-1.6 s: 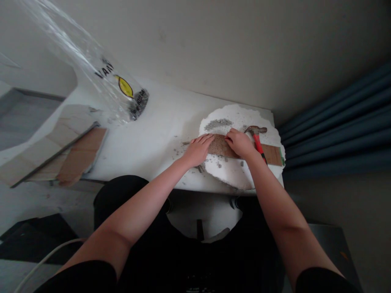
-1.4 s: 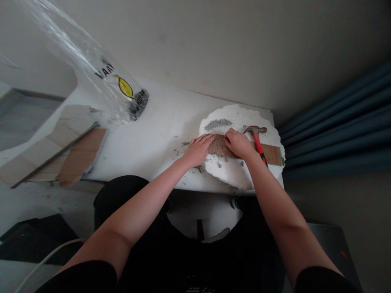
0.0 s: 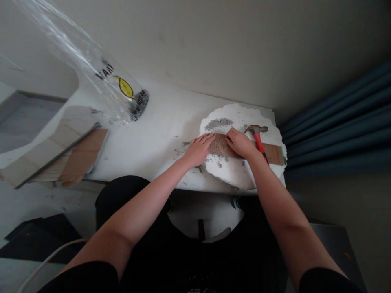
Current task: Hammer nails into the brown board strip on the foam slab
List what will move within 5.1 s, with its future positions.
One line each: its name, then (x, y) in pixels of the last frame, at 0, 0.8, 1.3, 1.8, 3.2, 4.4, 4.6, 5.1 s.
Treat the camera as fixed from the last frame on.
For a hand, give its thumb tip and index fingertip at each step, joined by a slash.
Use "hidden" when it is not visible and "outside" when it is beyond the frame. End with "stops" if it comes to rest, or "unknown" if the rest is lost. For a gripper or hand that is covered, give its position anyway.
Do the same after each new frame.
left hand: (208, 146)/(215, 137) (221, 156)/(220, 154) (190, 155)/(190, 157) (191, 166)/(192, 163) (194, 151)/(196, 149) (227, 150)/(229, 149) (230, 142)/(230, 142) (234, 144)/(234, 144)
right hand: (227, 139)/(225, 141) (221, 152)/(223, 155) (254, 157)/(255, 150) (260, 166)/(265, 155) (282, 216)/(284, 211) (269, 188)/(270, 181) (259, 167)/(265, 160) (255, 164)/(262, 156)

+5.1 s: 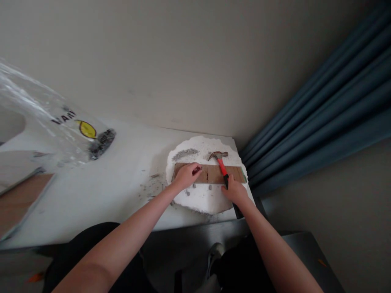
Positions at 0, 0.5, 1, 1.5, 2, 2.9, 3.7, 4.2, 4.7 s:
claw hammer with red and black handle: (224, 173) (225, 173) (224, 172) (225, 172) (225, 173) (225, 172) (225, 174) (221, 179) (213, 179)
small metal nail: (200, 169) (198, 165) (191, 163) (192, 164) stops
left hand: (201, 171)/(201, 170) (198, 166)/(197, 166) (192, 163)/(193, 162) (192, 165)/(192, 164) (193, 165)/(193, 165) (193, 166)/(193, 165) (192, 167)/(193, 166) (192, 167)/(191, 158) (192, 167)/(191, 158)
right hand: (223, 186)/(228, 177) (225, 186)/(228, 180) (223, 184)/(228, 179) (223, 185)/(228, 179) (223, 185)/(228, 179) (224, 185)/(228, 179) (222, 182)/(220, 180) (222, 190)/(219, 170) (216, 190)/(212, 172)

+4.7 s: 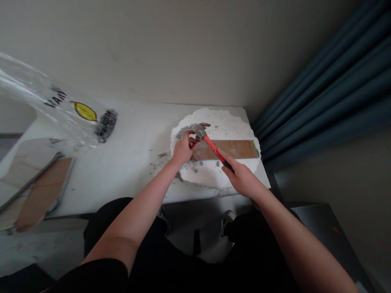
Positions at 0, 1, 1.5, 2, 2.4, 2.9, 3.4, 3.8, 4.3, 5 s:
claw hammer with red and black handle: (220, 156) (222, 156) (220, 158) (219, 158) (221, 157) (227, 157) stops
small metal nail: hidden hidden hidden hidden hidden hidden hidden (190, 143) (200, 142) (201, 142)
left hand: (197, 144)/(195, 135) (197, 146)/(196, 134) (196, 146)/(195, 133) (191, 144)/(191, 131) (188, 141)/(189, 129) (170, 166)/(168, 163) (173, 158)/(170, 156) (189, 144)/(189, 142) (199, 144)/(199, 142) (199, 144)/(200, 143)

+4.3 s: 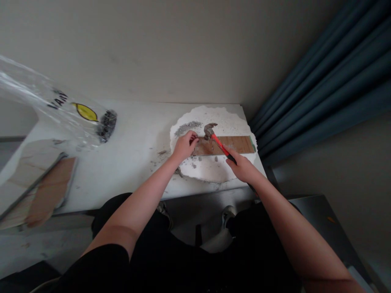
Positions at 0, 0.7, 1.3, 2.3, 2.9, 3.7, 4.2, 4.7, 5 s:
left hand: (198, 140)/(197, 139) (197, 140)/(198, 139) (197, 140)/(198, 138) (198, 141)/(196, 130) (198, 141)/(195, 129) (196, 143)/(193, 126) (191, 141)/(191, 127) (183, 134)/(183, 124) (171, 146)/(169, 145)

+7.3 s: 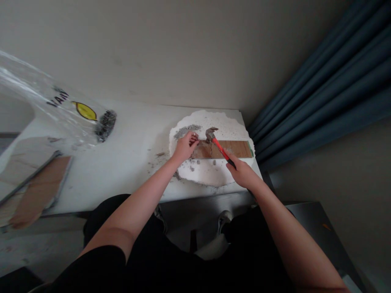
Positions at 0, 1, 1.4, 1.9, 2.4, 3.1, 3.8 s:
claw hammer with red and black handle: (225, 155) (224, 154) (220, 155) (219, 155) (219, 156) (222, 154) (217, 158)
left hand: (197, 142)/(198, 139) (198, 143)/(200, 137) (198, 144)/(196, 134) (199, 143)/(196, 134) (198, 144)/(196, 134) (191, 133)/(192, 135) (167, 153)/(166, 153)

